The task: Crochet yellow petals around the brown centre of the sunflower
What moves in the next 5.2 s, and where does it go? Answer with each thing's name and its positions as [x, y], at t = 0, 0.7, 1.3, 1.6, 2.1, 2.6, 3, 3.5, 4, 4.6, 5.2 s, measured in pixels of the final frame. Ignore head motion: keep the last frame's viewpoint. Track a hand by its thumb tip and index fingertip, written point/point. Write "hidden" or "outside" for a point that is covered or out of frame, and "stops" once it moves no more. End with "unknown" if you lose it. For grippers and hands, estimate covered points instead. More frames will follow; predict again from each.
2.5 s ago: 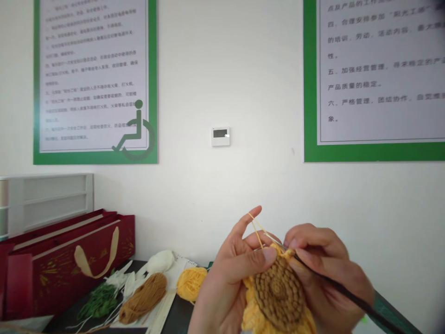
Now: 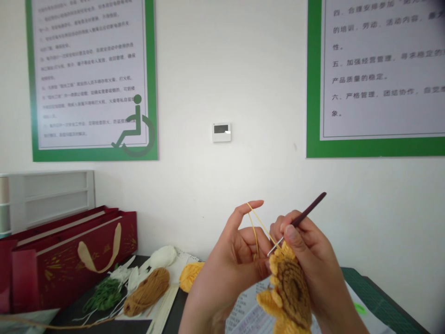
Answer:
crocheted sunflower with yellow petals and brown centre: [290, 289] [282, 287] [285, 281] [282, 270] [285, 265] [282, 261] [285, 268] [279, 266] [266, 248] [266, 252] [265, 243]
crochet hook with dark purple handle: [298, 222] [288, 215] [286, 218] [275, 210] [273, 209] [257, 205] [262, 207] [260, 206] [239, 204] [189, 262] [233, 197]
left hand: [289, 274]/[262, 203] [280, 241]/[260, 203] [286, 245]/[261, 205] [279, 236]/[257, 202] [275, 235]/[267, 216] [270, 231]/[268, 217] [276, 233]/[275, 228] [273, 231]/[272, 227] [259, 225]/[259, 225] [250, 230]/[249, 253] [254, 217]/[250, 214]
right hand: [285, 226]/[282, 237] [282, 223]/[269, 225] [273, 225]/[273, 227] [271, 230]/[272, 232] [273, 230]/[274, 231] [281, 221]/[274, 221] [278, 230]/[277, 235] [279, 228]/[280, 235] [275, 235]/[273, 220] [266, 272]/[270, 289] [277, 216]/[275, 230]

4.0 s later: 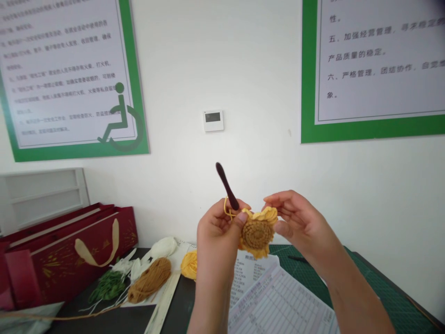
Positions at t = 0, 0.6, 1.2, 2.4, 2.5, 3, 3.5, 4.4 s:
crocheted sunflower with yellow petals and brown centre: [257, 233] [255, 237] [257, 229] [253, 222] [251, 224] [266, 245] [263, 241] [279, 250]
crochet hook with dark purple handle: [229, 192] [172, 252] [224, 186] [225, 188] [225, 188] [269, 196] [287, 201] [294, 198]
left hand: [251, 211]/[250, 211] [237, 216]/[236, 239] [246, 204]/[242, 201] [239, 200]/[235, 194] [239, 200]/[235, 194] [262, 214]/[268, 212] [251, 202]/[232, 180] [256, 221]/[241, 181]
right hand: [266, 220]/[265, 206] [257, 255]/[259, 272] [269, 202]/[268, 215] [265, 200]/[261, 201] [263, 201]/[258, 203] [257, 208]/[257, 204] [262, 205]/[263, 213] [271, 207]/[273, 219]

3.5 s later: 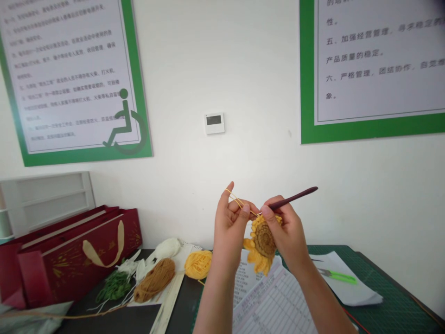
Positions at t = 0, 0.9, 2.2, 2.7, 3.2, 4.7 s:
crocheted sunflower with yellow petals and brown centre: [264, 240] [280, 249] [312, 252] [298, 254] [310, 251] [282, 252]
crochet hook with dark purple handle: [286, 201] [294, 198] [315, 198] [305, 200] [308, 197] [316, 208]
left hand: [252, 203]/[233, 182] [257, 221]/[242, 182] [238, 242]/[240, 192] [203, 194]/[211, 214] [215, 218]/[215, 212] [282, 228]/[270, 202]
right hand: [263, 205]/[264, 213] [271, 207]/[273, 219] [293, 207]/[296, 218] [281, 212]/[284, 221] [288, 207]/[292, 218] [280, 216]/[277, 219]

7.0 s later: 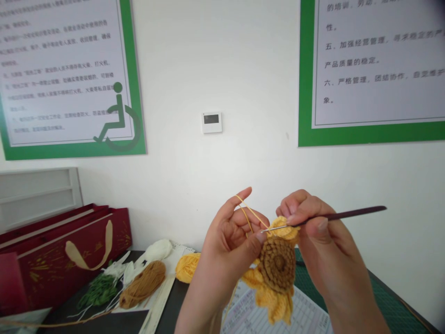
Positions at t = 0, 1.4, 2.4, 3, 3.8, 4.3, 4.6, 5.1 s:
crocheted sunflower with yellow petals and brown centre: [277, 265] [286, 288] [277, 283] [272, 271] [276, 245] [264, 248] [269, 257] [266, 252]
crochet hook with dark purple handle: [324, 218] [357, 237] [369, 243] [365, 310] [326, 273] [335, 222] [298, 213] [308, 223]
left hand: [271, 230]/[253, 190] [283, 248]/[268, 192] [272, 239]/[264, 200] [268, 232]/[257, 197] [280, 234]/[251, 195] [268, 233]/[253, 194] [274, 241]/[262, 199] [267, 239]/[257, 196]
right hand: [317, 213]/[292, 228] [339, 253]/[317, 247] [333, 256]/[309, 251] [297, 260]/[294, 273] [286, 244]/[292, 256] [307, 222]/[299, 226] [293, 205]/[289, 223] [290, 224]/[286, 229]

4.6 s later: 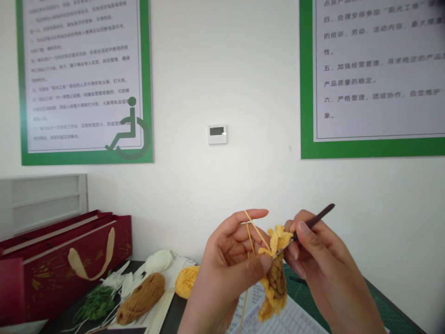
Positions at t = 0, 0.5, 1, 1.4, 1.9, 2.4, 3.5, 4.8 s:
crocheted sunflower with yellow petals and brown centre: [275, 273] [272, 267] [263, 279] [261, 282] [269, 286] [263, 288] [262, 279] [300, 302]
crochet hook with dark purple handle: [303, 229] [313, 239] [324, 253] [309, 239] [311, 237] [308, 240] [298, 233] [299, 231]
left hand: [281, 257]/[268, 214] [274, 255]/[263, 211] [282, 259]/[257, 205] [282, 253]/[247, 198] [289, 251]/[253, 200] [296, 269]/[252, 195] [290, 263]/[244, 191] [284, 279]/[277, 225]
right hand: [298, 221]/[294, 239] [296, 240]/[292, 244] [290, 249]/[288, 247] [300, 240]/[294, 244] [311, 238]/[303, 245] [313, 240]/[300, 249] [295, 223]/[294, 251] [284, 245]/[281, 253]

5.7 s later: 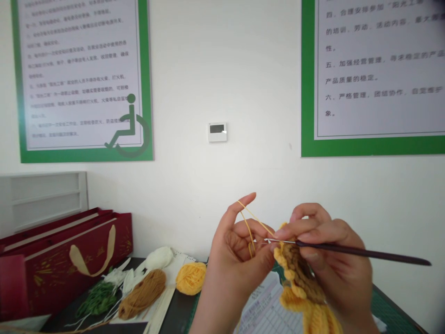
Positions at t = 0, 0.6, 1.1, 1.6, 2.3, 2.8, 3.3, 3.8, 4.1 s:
crocheted sunflower with yellow petals and brown centre: [300, 280] [277, 229] [273, 234] [274, 236] [277, 236] [279, 230] [265, 226] [271, 246] [279, 260]
crochet hook with dark purple handle: [344, 250] [344, 241] [341, 237] [334, 228] [360, 255] [342, 276] [324, 251] [341, 265] [325, 229]
left hand: [289, 242]/[254, 195] [271, 229]/[246, 201] [273, 231]/[238, 196] [278, 237]/[239, 194] [277, 234]/[241, 195] [283, 235]/[242, 195] [274, 232]/[238, 202] [268, 227]/[225, 193] [274, 231]/[238, 193]
right hand: [303, 247]/[307, 246] [289, 229]/[288, 228] [307, 231]/[307, 232] [318, 225]/[311, 229] [319, 244]/[318, 240] [307, 254]/[307, 253] [288, 237]/[293, 244] [298, 248]/[299, 242] [314, 224]/[307, 238]

